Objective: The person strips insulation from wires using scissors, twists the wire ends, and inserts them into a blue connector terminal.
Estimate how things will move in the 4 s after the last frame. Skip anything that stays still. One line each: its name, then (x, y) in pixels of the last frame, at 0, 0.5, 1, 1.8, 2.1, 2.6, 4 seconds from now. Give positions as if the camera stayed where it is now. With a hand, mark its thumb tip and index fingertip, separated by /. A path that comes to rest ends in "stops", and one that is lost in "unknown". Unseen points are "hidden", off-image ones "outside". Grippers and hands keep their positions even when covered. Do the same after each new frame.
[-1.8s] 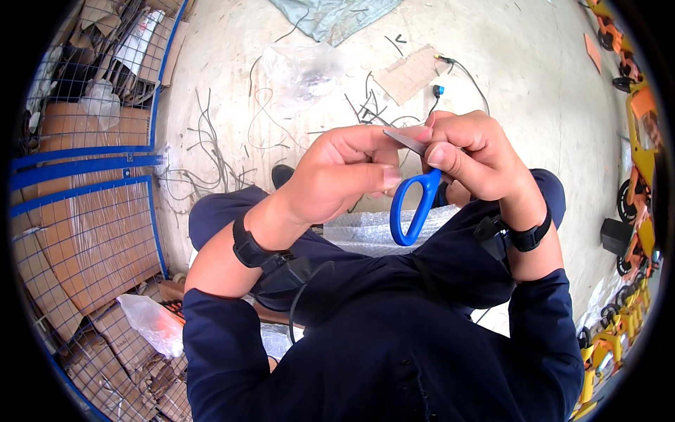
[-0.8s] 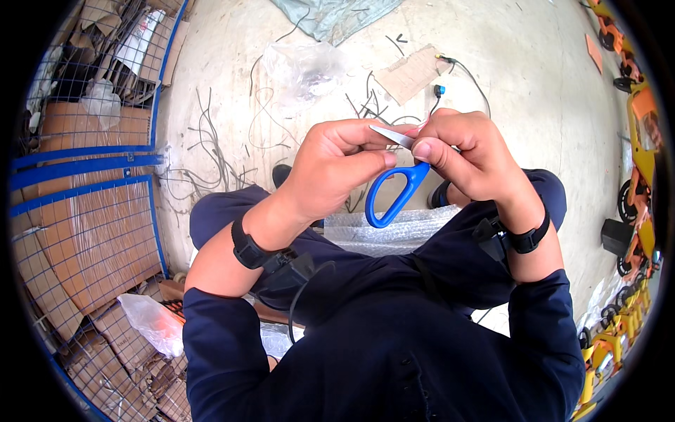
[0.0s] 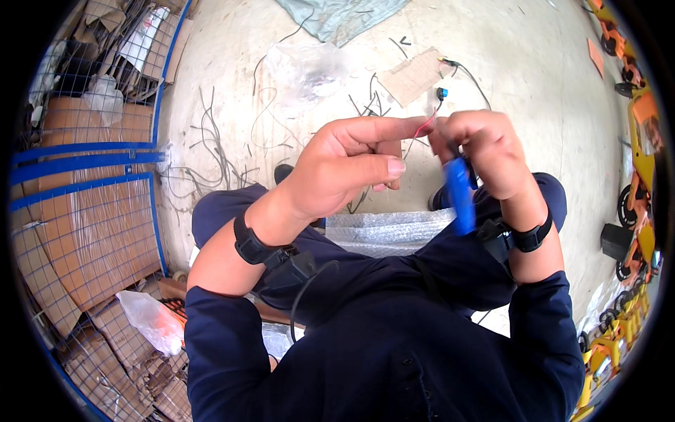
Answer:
blue-handled scissors: (456, 174) (470, 117) (466, 126) (444, 147) (433, 155) (429, 158) (452, 142)
thin red wire: (424, 127) (429, 130) (418, 140) (410, 130) (407, 132) (410, 130) (415, 154)
left hand: (394, 168)/(424, 125) (396, 155)/(417, 130) (398, 149)/(404, 135) (402, 141)/(401, 136) (399, 146)/(398, 138) (405, 147)/(402, 137) (403, 153)/(409, 148)
right hand: (485, 140)/(446, 151) (435, 139)/(439, 133) (431, 146)/(432, 145) (420, 140)/(423, 131) (410, 145)/(415, 132) (405, 141)/(420, 126) (422, 139)/(424, 152)

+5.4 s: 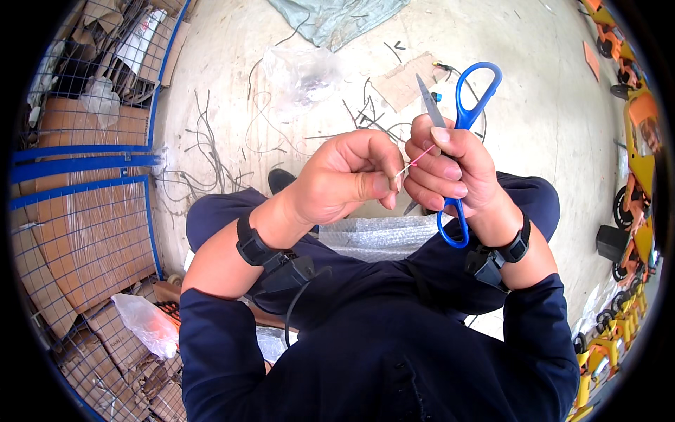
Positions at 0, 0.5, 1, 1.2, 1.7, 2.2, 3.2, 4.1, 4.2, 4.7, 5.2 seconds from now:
blue-handled scissors: (454, 142) (457, 130) (442, 137) (441, 137) (436, 145) (448, 142) (431, 145) (456, 153) (457, 154) (455, 153) (448, 151)
thin red wire: (415, 161) (405, 146) (395, 133) (394, 128) (395, 143) (399, 137) (390, 142) (406, 151) (406, 153) (404, 150) (400, 149)
left hand: (384, 185)/(389, 175) (386, 157)/(393, 148) (382, 142)/(386, 132) (384, 144)/(390, 134) (397, 155)/(380, 149) (391, 147)/(380, 152) (388, 145)/(379, 151) (383, 135)/(400, 166) (385, 140)/(399, 167) (394, 150)/(387, 163) (388, 143)/(395, 174)
right hand: (438, 123)/(451, 152) (443, 101)/(441, 137) (399, 126)/(397, 132) (403, 127)/(398, 137) (403, 152)/(400, 148) (409, 136)/(408, 144) (395, 153)/(394, 152) (438, 139)/(422, 163) (431, 146)/(418, 165) (409, 155)/(407, 156) (410, 141)/(400, 158)

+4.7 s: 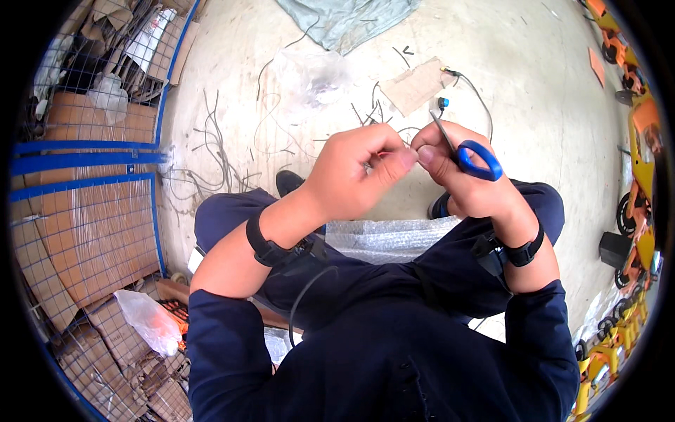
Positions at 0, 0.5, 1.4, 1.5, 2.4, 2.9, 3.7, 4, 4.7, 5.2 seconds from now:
blue-handled scissors: (463, 157) (458, 155) (466, 151) (464, 149) (426, 181) (424, 160) stops
thin red wire: (416, 153) (412, 152) (416, 133) (414, 130) (359, 132) (375, 116) (392, 127) (395, 127) (401, 147) (401, 146)
left hand: (406, 153)/(398, 165) (401, 146)/(406, 177) (391, 137)/(388, 181) (388, 133)/(385, 176) (356, 137)/(348, 152) (376, 127)/(372, 122) (386, 154)/(391, 123) (381, 154)/(391, 125) (392, 154)/(394, 145) (390, 153)/(392, 146)
right hand: (420, 158)/(418, 159) (421, 144)/(411, 161) (450, 120)/(433, 142) (445, 114)/(427, 135) (426, 166)/(430, 165) (382, 104)/(387, 143) (397, 131)/(404, 145) (401, 132)/(405, 147) (413, 156)/(416, 156) (413, 145)/(416, 154)

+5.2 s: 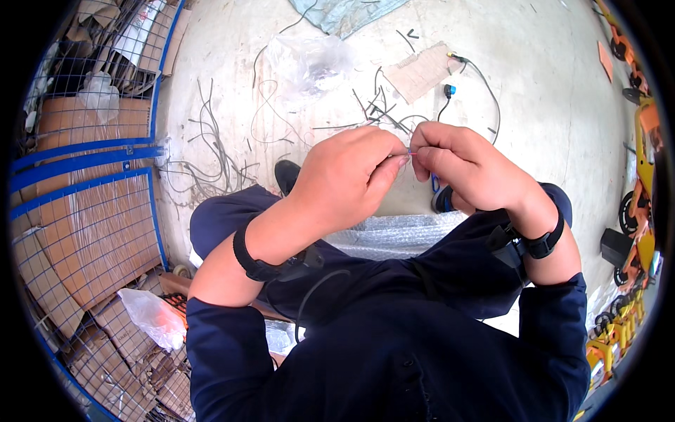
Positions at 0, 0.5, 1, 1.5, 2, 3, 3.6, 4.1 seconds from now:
thin red wire: (409, 154) (411, 133) (406, 128) (408, 140) (403, 159) (410, 167) (410, 167) (409, 136)
left hand: (396, 161)/(399, 154) (395, 162)/(394, 157) (384, 145)/(406, 118) (397, 158)/(398, 135) (393, 152)/(389, 151) (387, 150)/(399, 178) (405, 161)/(396, 173) (402, 139)/(400, 136)
right hand: (423, 155)/(425, 164) (423, 118)/(429, 146) (414, 132)/(400, 133) (417, 150)/(419, 149) (413, 161)/(412, 157) (437, 166)/(420, 183) (422, 166)/(420, 173) (421, 146)/(416, 152)

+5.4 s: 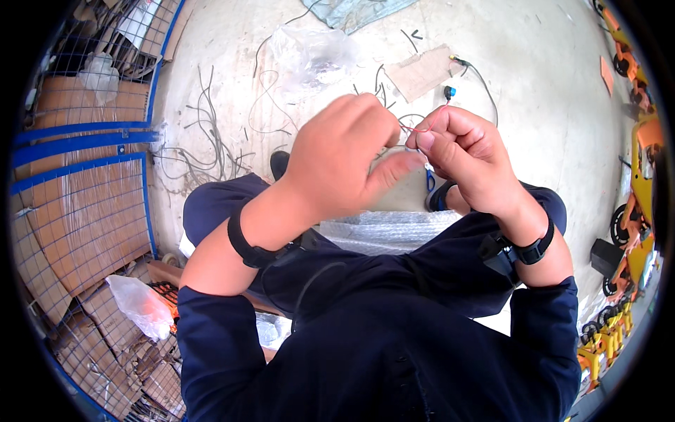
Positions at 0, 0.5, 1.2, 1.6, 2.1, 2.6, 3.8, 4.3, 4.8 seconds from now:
thin red wire: (407, 130) (408, 152) (405, 158) (392, 123) (410, 111) (402, 121) (453, 66) (431, 77) (416, 119)
left hand: (411, 148)/(386, 138) (402, 159)/(387, 160) (384, 126)/(374, 189) (353, 92)/(379, 136) (398, 131)/(394, 129) (396, 130)/(386, 138) (280, 88)/(281, 99) (339, 74)/(327, 88) (419, 138)/(400, 141)
right hand: (422, 140)/(415, 145) (411, 167)/(404, 169) (431, 164)/(416, 182) (444, 133)/(429, 150) (430, 115)/(416, 121) (425, 129)/(412, 132) unknown

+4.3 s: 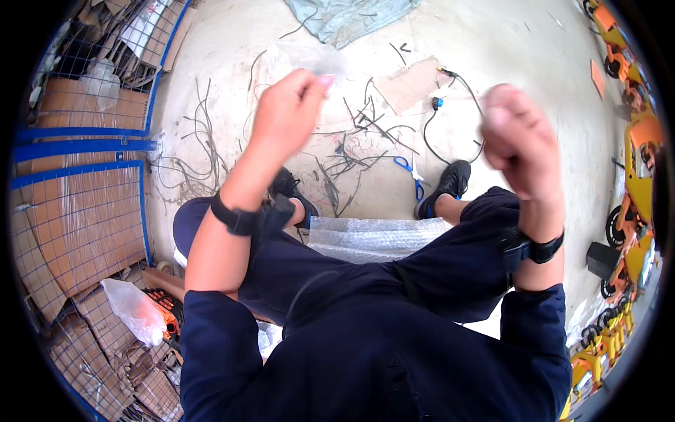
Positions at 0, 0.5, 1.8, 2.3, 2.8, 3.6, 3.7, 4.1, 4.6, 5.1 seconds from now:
thin red wire: (406, 84) (391, 123) (387, 136) (391, 129) (402, 129) (390, 141) (390, 137) (384, 139) (381, 154) (365, 112)
left hand: (324, 85)/(314, 99) (393, 141)/(376, 144) (376, 130)/(371, 162) (390, 141)/(377, 144) (391, 138)/(388, 125) (399, 151)/(374, 147) (393, 148)/(373, 148) (381, 145)/(364, 157) (354, 126)/(363, 168) (267, 70)/(286, 107)
right hand: (500, 112)/(487, 101) (397, 146)/(396, 150) (409, 150)/(399, 157) (402, 139)/(399, 143) (416, 124)/(410, 134) (401, 143)/(391, 148) (397, 150)/(387, 153) (397, 157)/(383, 164) (411, 157)/(391, 170) (464, 143)/(443, 161)

